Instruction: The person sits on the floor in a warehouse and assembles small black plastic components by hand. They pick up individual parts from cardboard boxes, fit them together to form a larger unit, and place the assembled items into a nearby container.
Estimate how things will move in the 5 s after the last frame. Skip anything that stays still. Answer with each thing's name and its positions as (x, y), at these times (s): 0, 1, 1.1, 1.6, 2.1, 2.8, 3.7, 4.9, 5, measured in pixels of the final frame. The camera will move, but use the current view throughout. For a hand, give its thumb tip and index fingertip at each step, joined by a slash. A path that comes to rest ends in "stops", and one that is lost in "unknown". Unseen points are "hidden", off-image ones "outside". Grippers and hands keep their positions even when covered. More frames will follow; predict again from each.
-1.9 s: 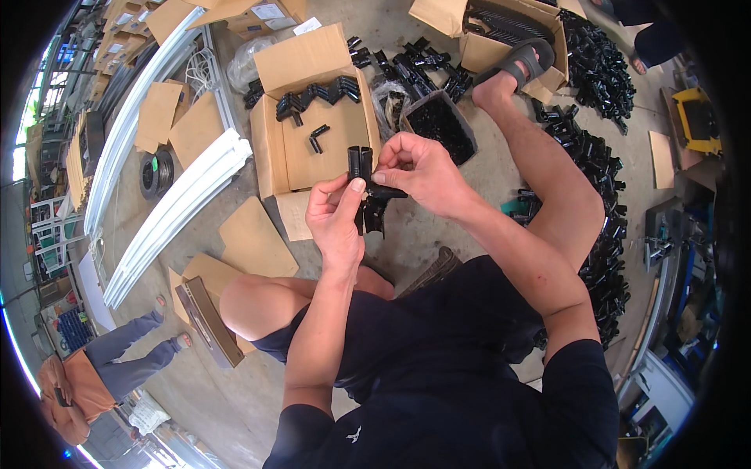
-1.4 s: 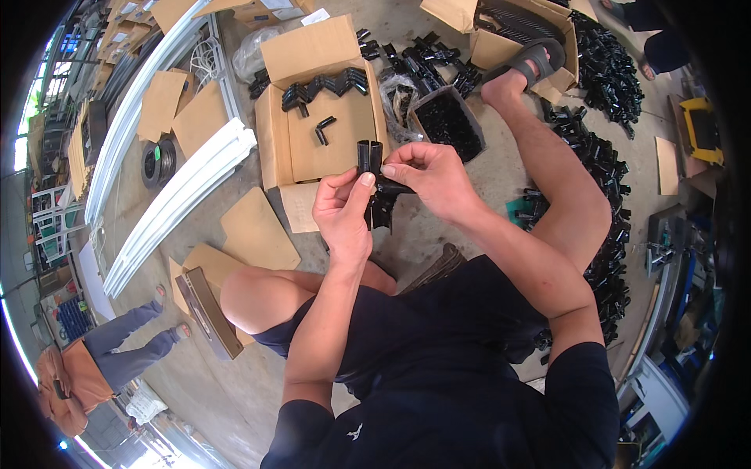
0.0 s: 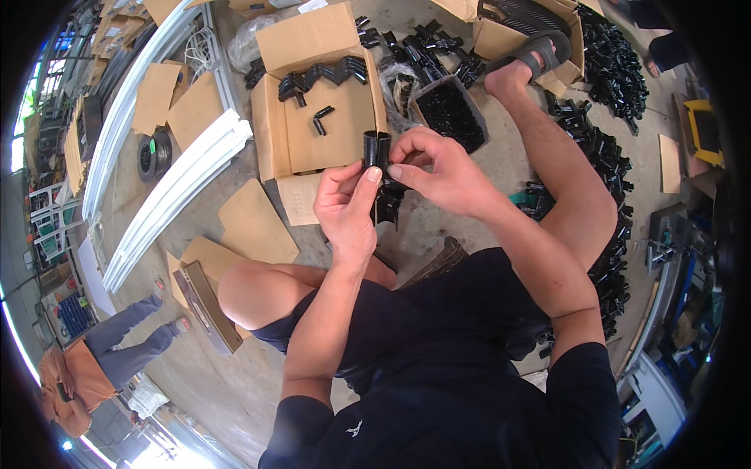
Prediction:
black multi-way pipe joint: (383, 174) (381, 173) (373, 173) (377, 160) (403, 168) (405, 173) (402, 182) (385, 165) (382, 169)
left hand: (372, 174)/(360, 165) (363, 168)/(359, 162) (355, 163)/(356, 158) (354, 161)/(360, 142) (394, 188)/(386, 156) (404, 192)/(401, 167) (398, 177)/(402, 164) (393, 176)/(375, 160) (390, 182)/(373, 165)
right hand: (394, 167)/(398, 165) (392, 168)/(396, 167) (393, 171)/(392, 163) (402, 152)/(396, 141) (411, 154)/(405, 159) (403, 184)/(401, 161) (441, 110)/(445, 107) (434, 106)/(430, 99) (424, 117)/(418, 109)

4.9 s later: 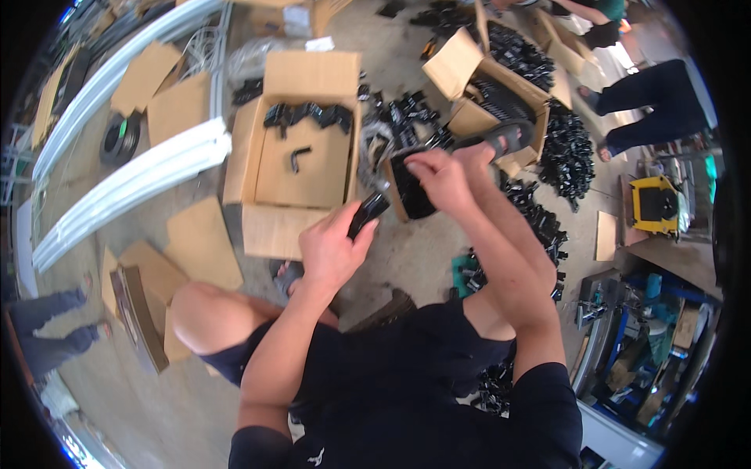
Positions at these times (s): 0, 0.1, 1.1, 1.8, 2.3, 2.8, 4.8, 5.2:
left hand: (373, 224)/(361, 206) (370, 228)/(359, 210) (367, 233)/(360, 217) (365, 236)/(359, 220) (365, 234)/(357, 217) (364, 236)/(360, 219) (371, 210)/(361, 210) (371, 202)/(359, 201)
right hand: (414, 169)/(411, 163) (409, 178)/(405, 170) (377, 230)/(366, 215) (381, 231)/(371, 219) (380, 236)/(370, 217) (377, 236)/(371, 217) (389, 136)/(393, 139) (388, 140)/(392, 139)

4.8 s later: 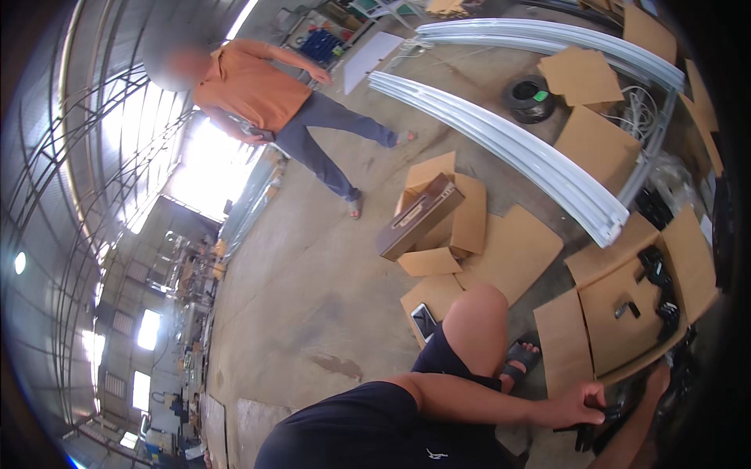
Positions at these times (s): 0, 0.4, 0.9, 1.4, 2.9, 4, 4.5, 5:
black multi-way pipe joint: (596, 422) (606, 407) (616, 404) (611, 406) (613, 416) stops
left hand: (602, 418)/(601, 408) (608, 413)/(608, 401) (619, 399)/(617, 392) (615, 401)/(617, 391) (613, 415)/(617, 407) stops
right hand: (664, 362)/(662, 366) (660, 362)/(662, 365) (678, 392)/(680, 382) (640, 436)/(646, 424) (614, 428)/(613, 429) (611, 428)/(610, 431) stops

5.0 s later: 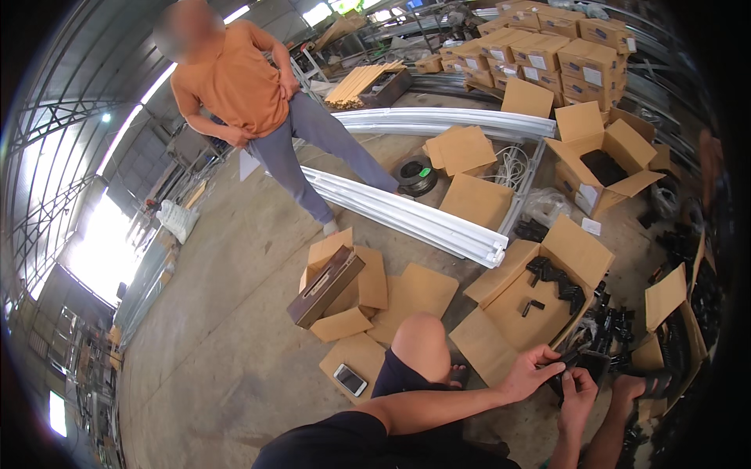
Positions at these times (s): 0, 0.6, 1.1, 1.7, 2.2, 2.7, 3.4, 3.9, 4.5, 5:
left hand: (559, 366)/(559, 360) (560, 367)/(560, 360) (561, 365)/(562, 359) (565, 365)/(564, 358) (563, 366)/(562, 361) (556, 367)/(556, 360) (558, 338)/(561, 335) (589, 364)/(594, 361) (598, 314)/(599, 316) (537, 229)/(539, 235)
right hand: (566, 375)/(567, 379) (568, 374)/(569, 377) (571, 373)/(571, 377) (575, 373)/(575, 375) (570, 375)/(571, 375) (565, 374)/(566, 375) (559, 370)/(568, 360) unknown

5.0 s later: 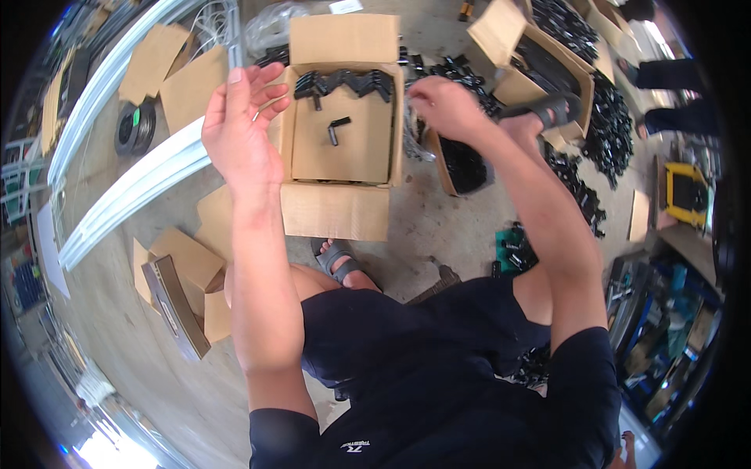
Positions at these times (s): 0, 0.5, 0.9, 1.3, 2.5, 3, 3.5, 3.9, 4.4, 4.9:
black L-shaped clamp half: (317, 97) (301, 92) (294, 104) hidden (403, 221) (424, 200) (455, 153) (452, 155) (488, 166) (485, 165)
black L-shaped clamp half: hidden hidden hidden hidden (481, 113) (474, 145) (486, 142) (457, 148) (485, 144) (491, 149)
left hand: (240, 71)/(256, 72) (171, 124)/(197, 109) (178, 117)/(199, 110) unknown
right hand: (421, 101)/(418, 95) (312, 97)/(315, 82) (314, 108)/(318, 97) (213, 69)/(223, 54) (495, 122)/(495, 99) (480, 158)/(484, 120) (483, 160)/(493, 135) (451, 168)/(454, 139) (451, 181)/(471, 151) (455, 186)/(477, 158)

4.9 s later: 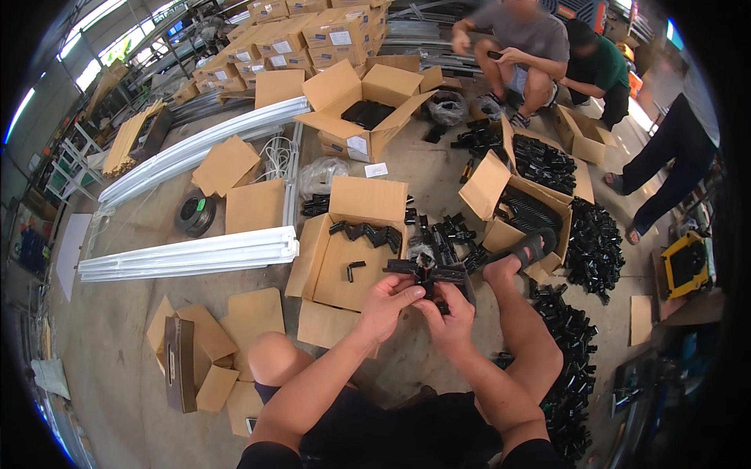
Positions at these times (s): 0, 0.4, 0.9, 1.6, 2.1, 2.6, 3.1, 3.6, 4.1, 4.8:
black L-shaped clamp half: (406, 269) (410, 274) (412, 272) (424, 286) (428, 274) (426, 277) (420, 270) (409, 263) (385, 259) (388, 274)
black L-shaped clamp half: (442, 276) (446, 279) (446, 279) (450, 296) (446, 291) (445, 292) (441, 287) (436, 280) (405, 272) (398, 270)
left hand: (418, 290)/(421, 277) (424, 295)/(430, 284) (425, 294)/(431, 286) (435, 310)/(436, 305) (430, 304)/(433, 282) (428, 306)/(429, 287) (427, 301)/(421, 274) (417, 289)/(405, 261) (392, 282)/(377, 257) (394, 286)/(382, 257)
right hand: (417, 301)/(433, 282) (415, 306)/(433, 282) (414, 309)/(432, 284) (439, 305)/(444, 284) (440, 296)/(442, 281) (436, 299)/(439, 281) (437, 296)/(435, 274) (457, 263)/(451, 257) (443, 295)/(444, 293) (443, 304)/(445, 304)

